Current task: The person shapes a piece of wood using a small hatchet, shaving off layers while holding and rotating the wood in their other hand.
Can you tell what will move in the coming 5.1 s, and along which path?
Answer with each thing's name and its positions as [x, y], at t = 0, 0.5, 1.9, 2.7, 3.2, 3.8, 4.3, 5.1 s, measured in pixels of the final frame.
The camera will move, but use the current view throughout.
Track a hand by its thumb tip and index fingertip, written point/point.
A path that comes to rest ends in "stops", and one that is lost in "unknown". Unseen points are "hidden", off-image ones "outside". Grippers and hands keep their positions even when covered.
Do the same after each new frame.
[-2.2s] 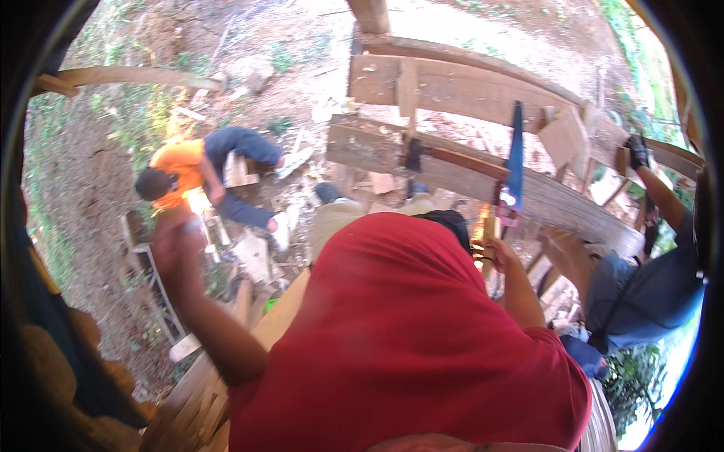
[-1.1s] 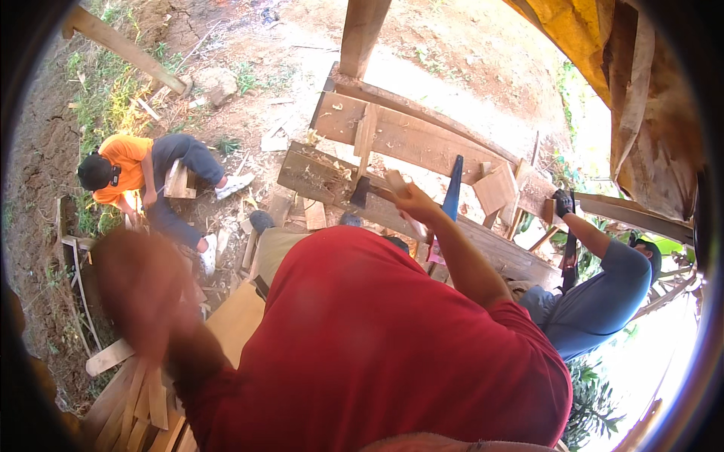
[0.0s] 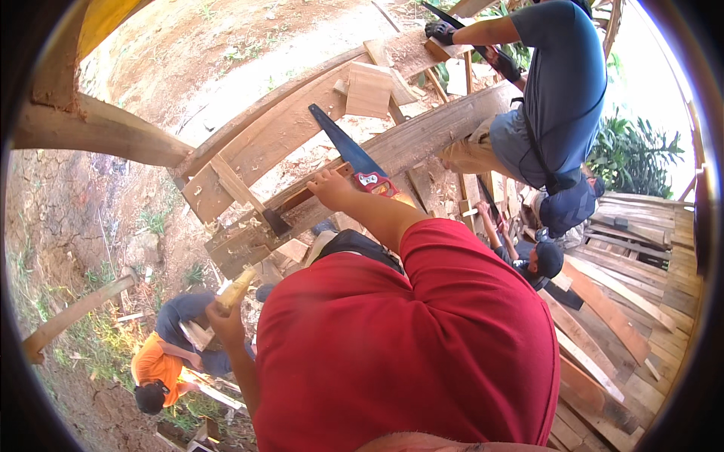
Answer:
small hatchet with wooden handle: [300, 199] [301, 203] [245, 246] [248, 252] [241, 251] [246, 245] stops
pale tapered piece of wood: [235, 290] [228, 273] [234, 273] stops
left hand: [235, 301]/[219, 299] [233, 279]/[211, 277] [244, 280]/[224, 280] [245, 283]/[225, 281] stops
right hand: [317, 194]/[313, 188] [326, 199]/[319, 192] [268, 255]/[273, 246] [270, 256]/[274, 246] [263, 255]/[269, 245] [269, 253]/[275, 244] stops

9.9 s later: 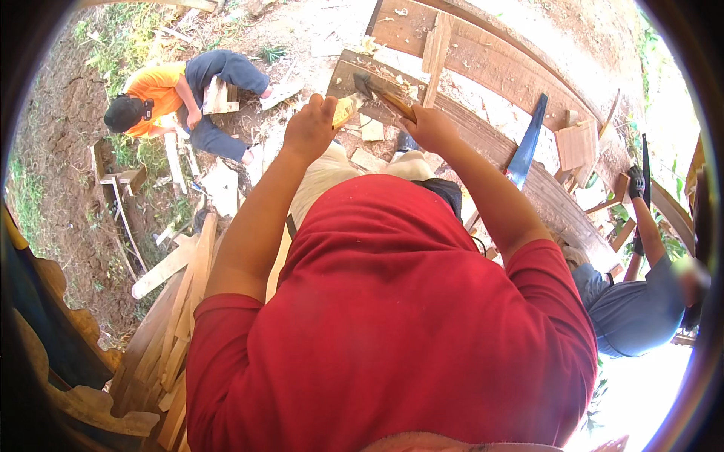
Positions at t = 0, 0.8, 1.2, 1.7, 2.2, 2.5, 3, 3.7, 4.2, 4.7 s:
small hatchet with wooden handle: [391, 101] [385, 100] [383, 111] [386, 98] [389, 105] [391, 104] [390, 106] [402, 91] [463, 122] [465, 132]
pale tapered piece of wood: [342, 111] [346, 108] [342, 113] [347, 106] [343, 112] [343, 111] [342, 109] [288, 138] [306, 167] [304, 188]
left hand: [340, 126]/[331, 106] [341, 126]/[331, 105] [341, 125]/[330, 104] [341, 126]/[331, 105] [341, 126]/[331, 104] [341, 127]/[331, 105] [338, 125]/[331, 104] [290, 156]/[267, 135] [270, 205]/[251, 159] [279, 230]/[240, 181]
right hand: [401, 122]/[414, 120] [395, 128]/[407, 127] [396, 131]/[407, 130] [397, 125]/[407, 123] [401, 127]/[411, 124] [402, 127]/[412, 126] [404, 128]/[412, 126] [406, 113]/[417, 120] [470, 140]/[478, 126] [448, 127]/[454, 112]

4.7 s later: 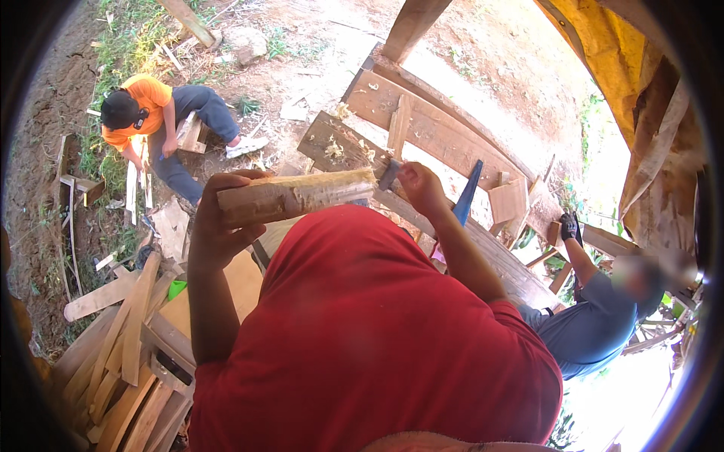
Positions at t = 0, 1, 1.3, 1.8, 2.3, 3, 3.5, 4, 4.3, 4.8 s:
small hatchet with wooden handle: [414, 189] hidden hidden hidden hidden hidden [444, 207] stops
pale tapered piece of wood: [296, 195] [311, 183] [286, 180] [162, 209] [272, 192] [286, 184] [262, 189] [286, 190] [295, 188] [304, 167]
left hand: [266, 229]/[246, 178] [284, 186]/[278, 174] [257, 190]/[247, 177] [152, 244]/[154, 227] [221, 206]/[211, 185] [254, 208]/[231, 176] [230, 215]/[207, 188] [264, 216]/[247, 179] [264, 217]/[244, 179] [271, 176]/[256, 148]
right hand: [401, 182]/[406, 171] [362, 168]/[366, 164] [333, 161]/[336, 155] [339, 128]/[340, 128] [347, 170]/[336, 149] [365, 166]/[360, 159] [397, 150]/[391, 140] [340, 192]/[328, 168] [362, 185]/[357, 162] [357, 178]/[358, 151]

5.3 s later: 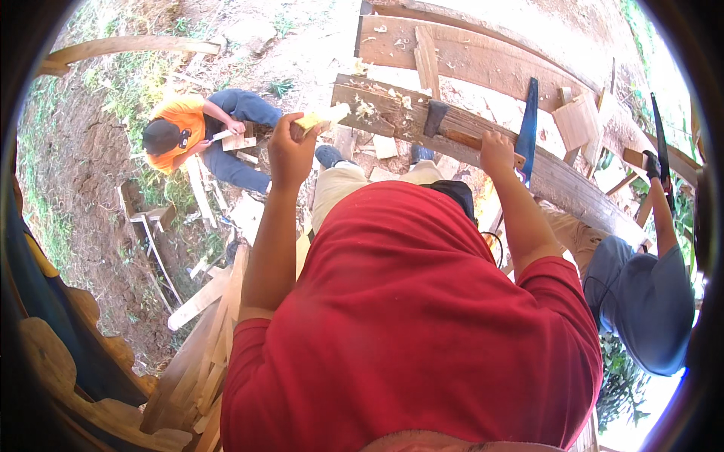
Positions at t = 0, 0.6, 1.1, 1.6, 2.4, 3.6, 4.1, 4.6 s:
small hatchet with wooden handle: [466, 139] [412, 117] [385, 118] [366, 110] [379, 102] [365, 113] [356, 107] [384, 115]
pale tapered piece of wood: [318, 119] [337, 115] [338, 119] [334, 118] [339, 116] [328, 120] [327, 117] [334, 118]
left hand: [316, 128]/[301, 117] [337, 124]/[320, 109] [336, 128]/[321, 117] [333, 126]/[319, 116] [336, 126]/[322, 115] [329, 126]/[313, 117] stops
right hand: [487, 148]/[487, 139] [431, 150]/[437, 143] [400, 140]/[411, 139] [385, 139]/[397, 134] [396, 136]/[406, 133] [385, 138]/[396, 134] [378, 138]/[390, 134] [395, 137]/[405, 133]

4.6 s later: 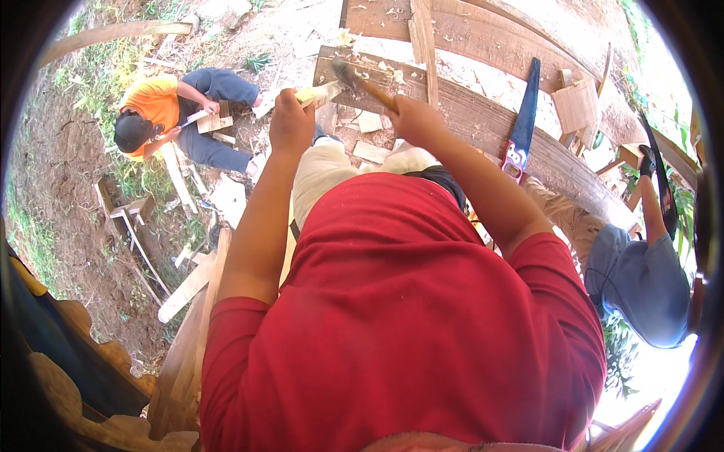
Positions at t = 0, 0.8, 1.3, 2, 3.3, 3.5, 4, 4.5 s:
small hatchet with wooden handle: [374, 90] [359, 85] [358, 79] [358, 90] [373, 79] [369, 93] [357, 99] [364, 91]
left hand: [312, 103]/[295, 93] [315, 105]/[300, 91] [315, 106]/[299, 93] [313, 104]/[298, 92] [319, 114]/[312, 99] [317, 117]/[314, 102] [313, 120]/[315, 106] [312, 122]/[312, 108]

